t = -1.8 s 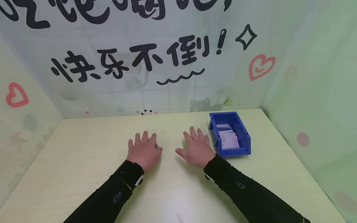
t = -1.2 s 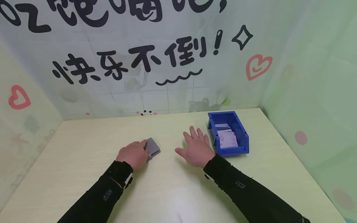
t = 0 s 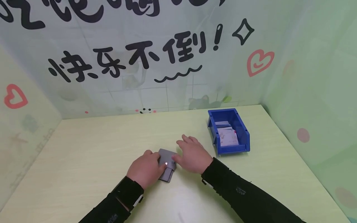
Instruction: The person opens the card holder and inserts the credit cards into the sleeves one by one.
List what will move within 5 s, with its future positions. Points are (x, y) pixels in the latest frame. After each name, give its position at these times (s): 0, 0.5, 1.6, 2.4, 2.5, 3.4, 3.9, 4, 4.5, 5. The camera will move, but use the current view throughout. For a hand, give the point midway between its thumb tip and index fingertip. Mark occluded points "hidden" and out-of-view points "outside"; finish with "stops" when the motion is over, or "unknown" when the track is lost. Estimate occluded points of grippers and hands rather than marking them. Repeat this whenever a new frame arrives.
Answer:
gray card holder: (166, 165) (172, 167) (175, 169) (175, 170) (174, 171) (175, 170) (176, 169) (176, 169) (179, 170) (181, 171)
left hand: (160, 160) (166, 165) (174, 165) (175, 166) (175, 166) (175, 167) (175, 166) (176, 166) (181, 168) (184, 169)
right hand: (173, 148) (170, 162) (174, 166) (174, 166) (175, 166) (175, 165) (179, 167) (181, 165) (188, 163) (187, 165)

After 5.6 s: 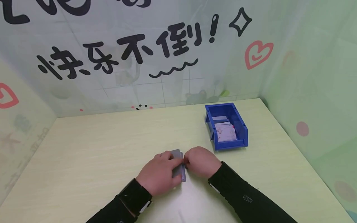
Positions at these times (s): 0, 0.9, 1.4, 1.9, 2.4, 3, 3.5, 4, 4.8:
gray card holder: (177, 168) (173, 167) (167, 168) (164, 168) (164, 168) (167, 167) (170, 168) stops
left hand: (180, 166) (167, 160) (154, 158) (153, 160) (157, 163) (171, 165) (173, 166) (172, 164) (174, 163)

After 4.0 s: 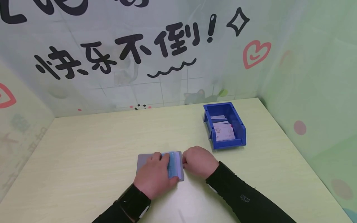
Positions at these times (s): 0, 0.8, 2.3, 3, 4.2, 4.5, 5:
gray card holder: (168, 167) (169, 166) (162, 167) (160, 166) (163, 167) stops
left hand: (171, 164) (173, 162) (159, 159) (149, 159) (152, 164) stops
right hand: (183, 162) (183, 162) (172, 164) (173, 166) (183, 144) (211, 123) (214, 127)

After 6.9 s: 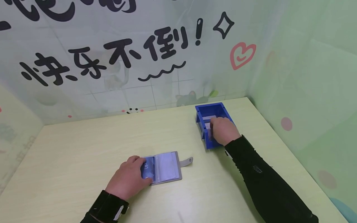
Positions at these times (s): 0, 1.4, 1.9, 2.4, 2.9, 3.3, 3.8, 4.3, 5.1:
pink floral credit card: (211, 129) (189, 134) (172, 147) (165, 154) (153, 158) (150, 166) (150, 168) (157, 166) (163, 165)
left hand: (148, 167) (149, 158) (156, 152) (158, 149) (148, 151) (146, 158) (146, 160) (151, 159) (157, 159)
right hand: (209, 127) (190, 126) (174, 139) (167, 146) (168, 160) (171, 165) stops

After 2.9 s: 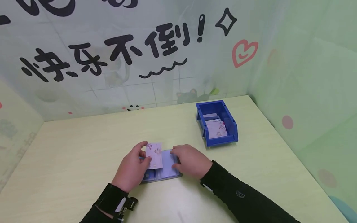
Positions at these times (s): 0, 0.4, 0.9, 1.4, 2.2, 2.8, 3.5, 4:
pink floral credit card: (154, 156) (151, 164) (151, 166) (158, 164) (164, 163) stops
left hand: (149, 149) (147, 155) (147, 157) (152, 156) (158, 157) stops

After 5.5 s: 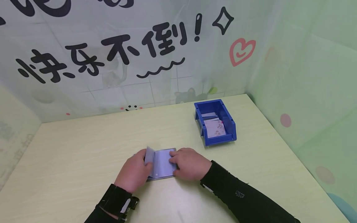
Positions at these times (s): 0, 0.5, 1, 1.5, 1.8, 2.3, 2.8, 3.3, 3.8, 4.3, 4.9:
pink floral credit card: (150, 159) (145, 163) (145, 165) (146, 165) (146, 165) (147, 165) stops
left hand: (149, 155) (143, 153) (143, 157) (144, 161) (145, 162) (147, 162) stops
right hand: (169, 164) (170, 163) (170, 163) (172, 160) (186, 137) (205, 124) stops

